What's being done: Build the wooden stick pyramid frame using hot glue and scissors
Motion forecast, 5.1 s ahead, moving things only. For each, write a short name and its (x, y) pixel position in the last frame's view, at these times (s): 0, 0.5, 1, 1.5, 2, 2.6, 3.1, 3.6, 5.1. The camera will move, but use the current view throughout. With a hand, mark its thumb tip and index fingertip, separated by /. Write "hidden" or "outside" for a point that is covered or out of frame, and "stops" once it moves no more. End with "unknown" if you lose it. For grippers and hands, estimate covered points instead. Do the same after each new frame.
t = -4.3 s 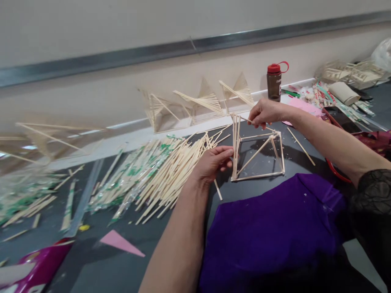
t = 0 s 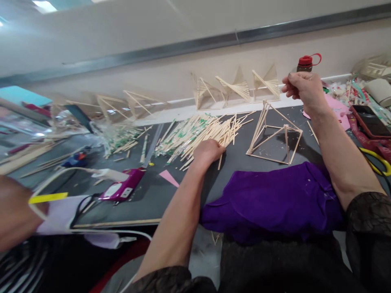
thin wooden stick: hidden hidden (222, 101) (254, 126) (265, 115) (266, 122) (263, 128) stops
left hand: (225, 150)/(224, 155) (233, 123)/(232, 123) (224, 99)/(224, 103) (261, 115)/(263, 118) (256, 133)/(260, 133) (246, 143)/(247, 143) (250, 147)/(252, 145) (254, 149)/(253, 147) (251, 150)/(252, 148)
right hand: (287, 73)/(285, 83) (285, 78)/(282, 87) (285, 76)/(283, 85) (267, 84)/(265, 88) (274, 75)/(280, 82) (280, 83)/(286, 89) (272, 94)/(278, 99) (276, 97)/(276, 101) (275, 101)/(274, 103)

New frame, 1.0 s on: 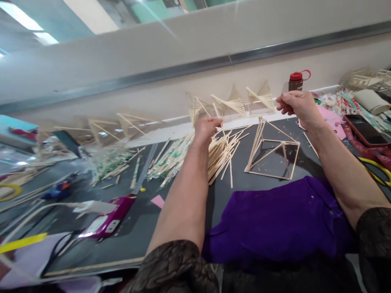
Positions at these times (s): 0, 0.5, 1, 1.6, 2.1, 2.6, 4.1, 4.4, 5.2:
thin wooden stick: (219, 119) (252, 145) (262, 132) (264, 137) (261, 143) stops
left hand: (220, 117)/(221, 121) (258, 134)/(261, 136) (254, 152)/(259, 151) (244, 159)/(246, 160) (250, 163)/(251, 161) (253, 165)/(252, 163) stops
right hand: (279, 93)/(278, 102) (262, 104)/(261, 107) (268, 94)/(275, 100) (275, 99)/(281, 104) (268, 110)/(274, 115) (271, 112)/(273, 116) (271, 115)/(270, 117) stops

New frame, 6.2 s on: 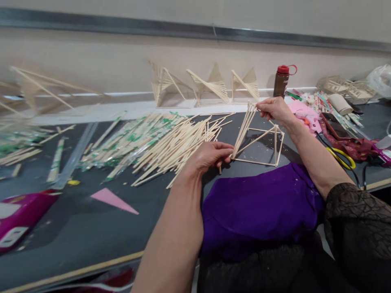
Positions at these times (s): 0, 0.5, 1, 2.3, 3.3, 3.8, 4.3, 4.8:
left hand: (234, 153)/(234, 152) (233, 156)/(234, 152) (233, 161)/(232, 151) stops

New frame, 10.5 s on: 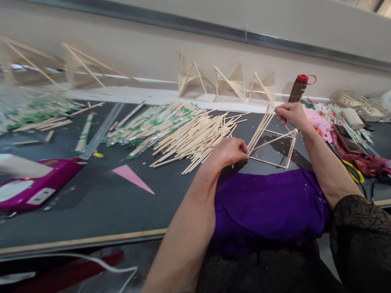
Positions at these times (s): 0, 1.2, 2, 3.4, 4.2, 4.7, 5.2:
thin wooden stick: (261, 133) (262, 131) (214, 89) (254, 158) (256, 156) stops
scissors with red and yellow handles: (352, 169) (352, 169) (352, 169) (352, 169) (335, 164) (336, 164) (353, 154)
left hand: (245, 158)/(246, 156) (248, 151)/(246, 152) (253, 129)/(246, 132) (270, 137)/(259, 137) (269, 138)/(263, 137) (264, 135)/(261, 136) (268, 137)/(263, 137)
right hand: (277, 111)/(275, 115) (276, 111)/(274, 116) (262, 118)/(260, 121) (260, 127)/(255, 132) (341, 175)/(339, 173) (338, 174)/(335, 173) (350, 164)/(352, 169)

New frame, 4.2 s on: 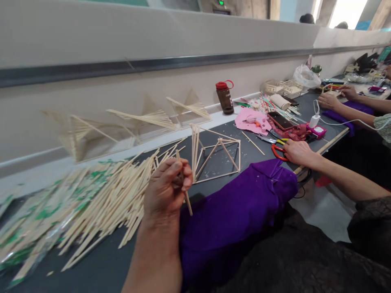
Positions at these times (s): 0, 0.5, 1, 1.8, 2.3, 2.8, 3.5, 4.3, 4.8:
thin wooden stick: (185, 186) (185, 185) (185, 184) (171, 186) (139, 188) (121, 191) (117, 189) (112, 191) (120, 185)
scissors with red and yellow handles: (277, 145) (278, 145) (277, 134) (94, 106) (147, 137) (152, 165) (139, 171) (145, 170) (147, 165)
left hand: (188, 163)/(185, 164) (186, 161)/(185, 163) (190, 162)/(188, 163) (166, 162)/(168, 165) (124, 166)/(130, 169) (119, 170)/(120, 178) (115, 167)/(124, 182) (120, 175)/(121, 184) (123, 166)/(123, 179)
right hand: (285, 151)/(286, 149) (283, 151)/(283, 151) (282, 141)/(286, 144) (143, 129)/(134, 74) (170, 148)/(155, 133) (179, 173)/(159, 157) (168, 186)/(147, 158) (175, 170)/(150, 161) (164, 183)/(158, 157)

